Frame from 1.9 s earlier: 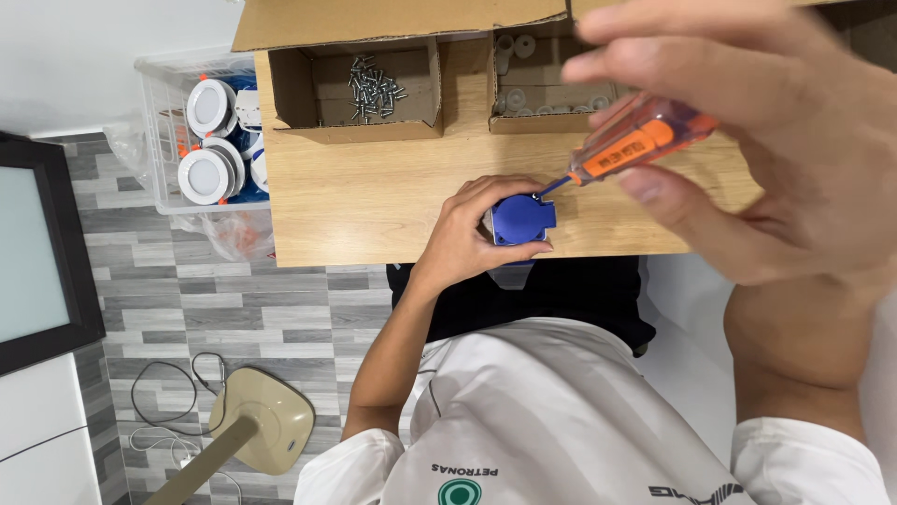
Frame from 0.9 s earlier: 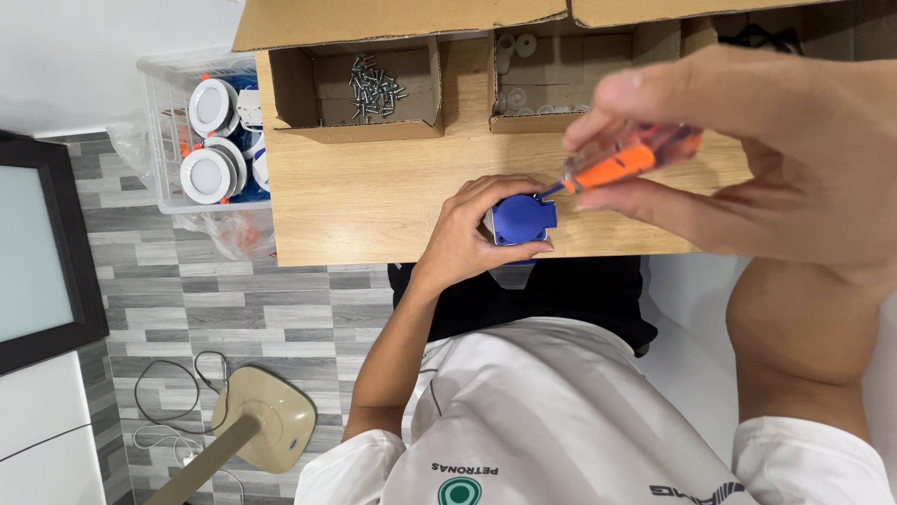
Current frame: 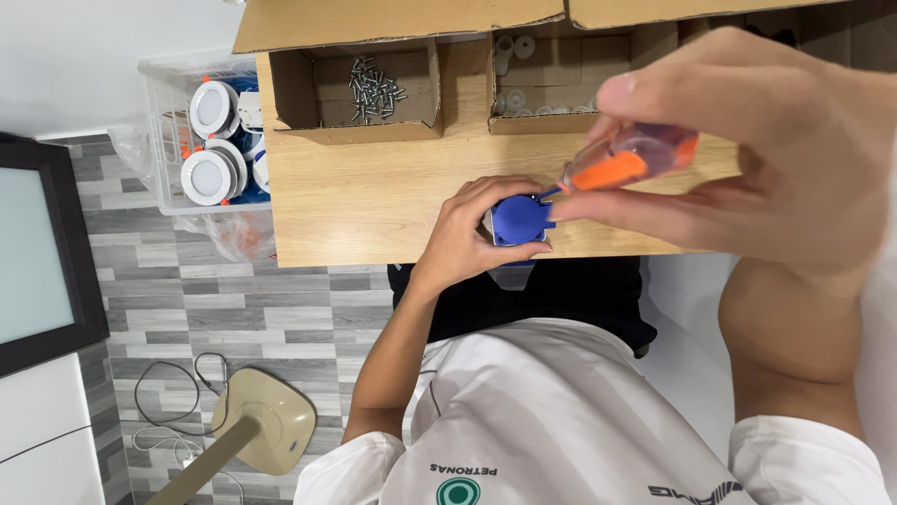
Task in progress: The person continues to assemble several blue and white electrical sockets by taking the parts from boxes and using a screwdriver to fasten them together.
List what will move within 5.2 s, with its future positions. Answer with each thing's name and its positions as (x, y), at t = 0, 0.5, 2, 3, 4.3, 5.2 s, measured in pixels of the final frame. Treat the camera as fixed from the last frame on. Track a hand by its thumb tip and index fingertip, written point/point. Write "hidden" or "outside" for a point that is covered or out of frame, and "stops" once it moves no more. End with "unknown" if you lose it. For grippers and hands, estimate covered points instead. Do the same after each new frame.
orange-handled screwdriver: (614, 164) (599, 184) (601, 194) (603, 195) (595, 196) (593, 197)
right hand: (563, 215)/(601, 111) (620, 190)/(578, 140) (603, 203)/(580, 164) (537, 220)/(602, 155) (554, 217)/(589, 167) (572, 218)/(583, 161)

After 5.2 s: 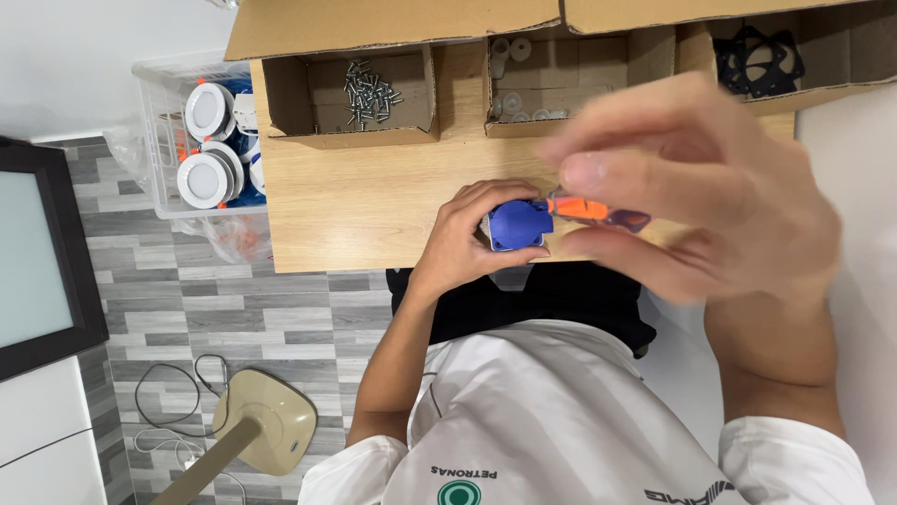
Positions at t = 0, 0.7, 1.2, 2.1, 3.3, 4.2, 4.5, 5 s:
orange-handled screwdriver: (586, 209) (577, 207) (579, 195) (620, 141) (449, 93) (631, 243) (643, 262) (652, 277)
small metal screw: hidden hidden hidden hidden (326, 60) (450, 251) (459, 267) (469, 273)
left hand: (545, 249)/(535, 199) (548, 255)/(535, 198) (555, 250)/(531, 194) (564, 233)/(524, 195) (561, 244)/(517, 196) (444, 259)/(450, 244) (459, 276)/(457, 259) (475, 282)/(463, 274)
right hand: (565, 229)/(574, 175) (585, 208)/(558, 180) (582, 208)/(578, 167) (602, 139)/(624, 111) (454, 106)/(469, 85) (664, 251)/(701, 230) (677, 273)/(721, 249) (690, 292)/(734, 272)

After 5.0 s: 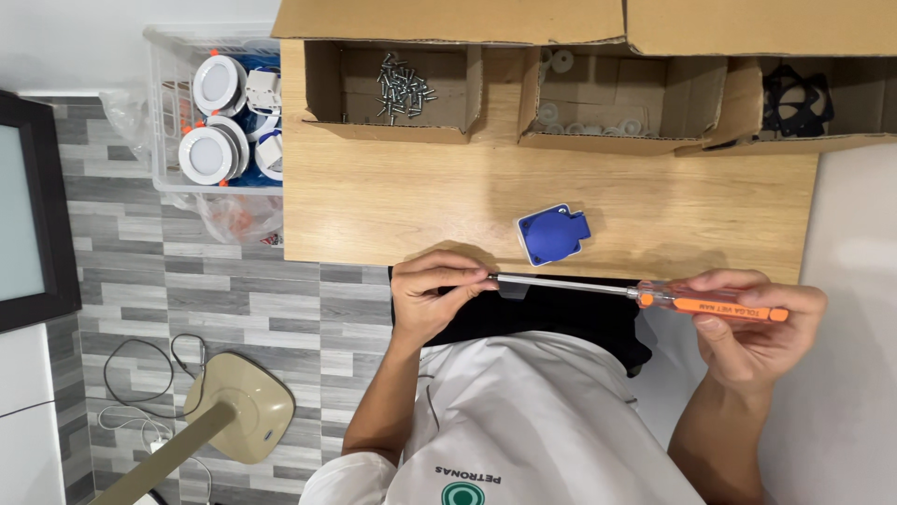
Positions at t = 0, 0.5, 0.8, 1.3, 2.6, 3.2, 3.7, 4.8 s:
orange-handled screwdriver: (670, 297) (677, 305) (675, 304) (684, 312) (728, 250) (733, 267) (722, 259) (716, 291)
small metal screw: (491, 276) (500, 277) (499, 277) (512, 290) (584, 253) (589, 260) stops
left hand: (495, 286)/(485, 277) (504, 288)/(495, 271) (507, 286)/(500, 267) (521, 305)/(517, 281) (579, 271)/(571, 221) (572, 261)/(569, 213) stops
right hand: (708, 316)/(753, 300) (714, 323)/(765, 309) (712, 324)/(766, 313) (718, 332)/(763, 319) (726, 282)/(818, 210) (746, 289)/(872, 226) (671, 283)/(828, 216) (687, 320)/(785, 266)

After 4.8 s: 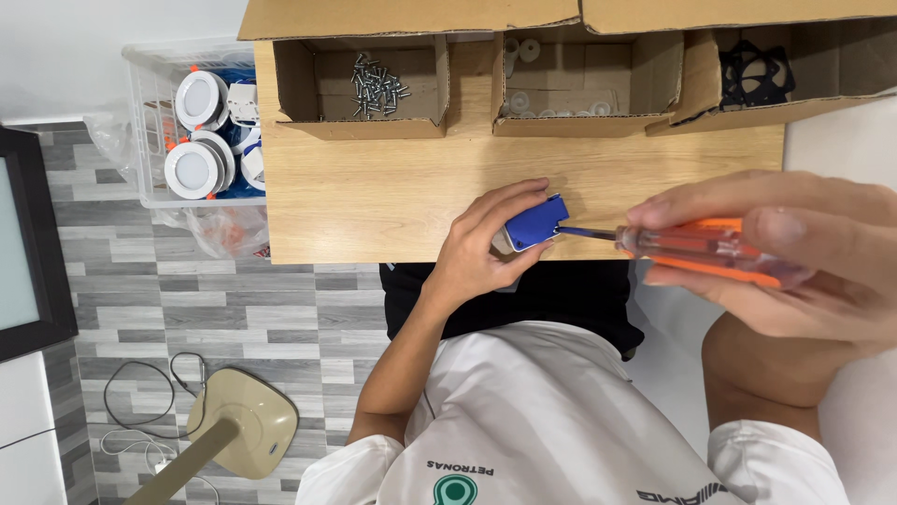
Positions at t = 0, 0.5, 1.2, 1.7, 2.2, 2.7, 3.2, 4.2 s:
orange-handled screwdriver: (680, 248) (688, 255) (676, 267) (671, 267) (673, 272) (666, 268) (666, 269) (659, 264)
right hand: (658, 283)/(735, 212) (737, 263)/(722, 230) (695, 307)/(683, 257) (621, 295)/(714, 251) (706, 275)/(649, 244) (626, 310)/(702, 253) (633, 300)/(701, 242) (595, 277)/(679, 248)

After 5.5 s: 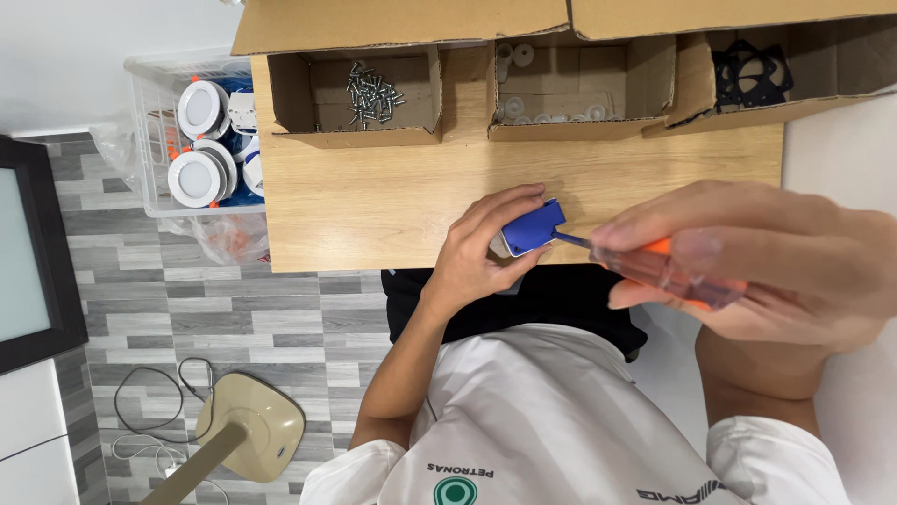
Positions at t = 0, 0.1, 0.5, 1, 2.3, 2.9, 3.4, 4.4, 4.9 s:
blue and white electrical socket: (530, 229) (529, 229) (530, 229) (531, 229) (515, 213) (520, 213) (523, 217) (519, 219) (517, 224)
orange-handled screwdriver: (645, 267) (645, 264) (643, 274) (644, 273) (612, 238) (673, 146) (445, 72) (476, 113) (567, 201)
small metal screw: (555, 234) (555, 233) (554, 234) (553, 234) (537, 209) hidden hidden hidden hidden
small metal screw: hidden hidden hidden hidden hidden hidden hidden (314, 60) (370, 143)
left hand: (550, 245)/(541, 202) (550, 246)/(541, 202) (550, 246)/(541, 201) (551, 245)/(540, 204) (539, 214)/(504, 194) (539, 218)/(508, 188) (546, 228)/(514, 189) (543, 242)/(511, 190) (486, 238)/(469, 203)
right hand: (650, 305)/(680, 246) (641, 311)/(684, 244) (679, 263)/(674, 266) (650, 301)/(646, 250) (594, 235)/(622, 234) (727, 170)/(730, 159) (438, 97)/(487, 83) (482, 126)/(520, 138) (565, 214)/(658, 233)

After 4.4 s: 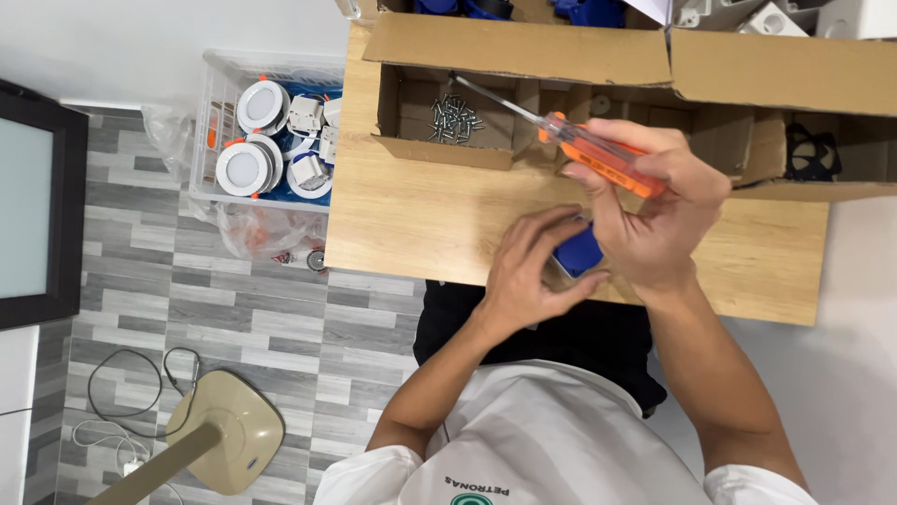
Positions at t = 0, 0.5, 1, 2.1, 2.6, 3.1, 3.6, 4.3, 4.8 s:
orange-handled screwdriver: (583, 146) (667, 232) (699, 356) (691, 377) (691, 380) (655, 386) (575, 357) (546, 317) (572, 290)
small metal screw: (451, 79) (506, 154) (501, 296) (500, 322) (501, 335) hidden hidden (632, 310) (615, 275)
left hand: (606, 273)/(583, 222) (554, 261)/(544, 226) (489, 275)/(482, 247) (495, 327)/(493, 320) (496, 341)/(495, 333) (543, 385)/(543, 358) (570, 383)/(568, 318) (579, 345)/(515, 318) (596, 315)/(580, 288)
right hand: (582, 159)/(622, 173) (658, 244)/(753, 270) (721, 364)/(816, 386) (731, 398)/(810, 399) (717, 400)/(807, 401) (671, 400)/(695, 379) (579, 370)/(589, 305) (565, 271)/(583, 226) (567, 272)/(586, 230)

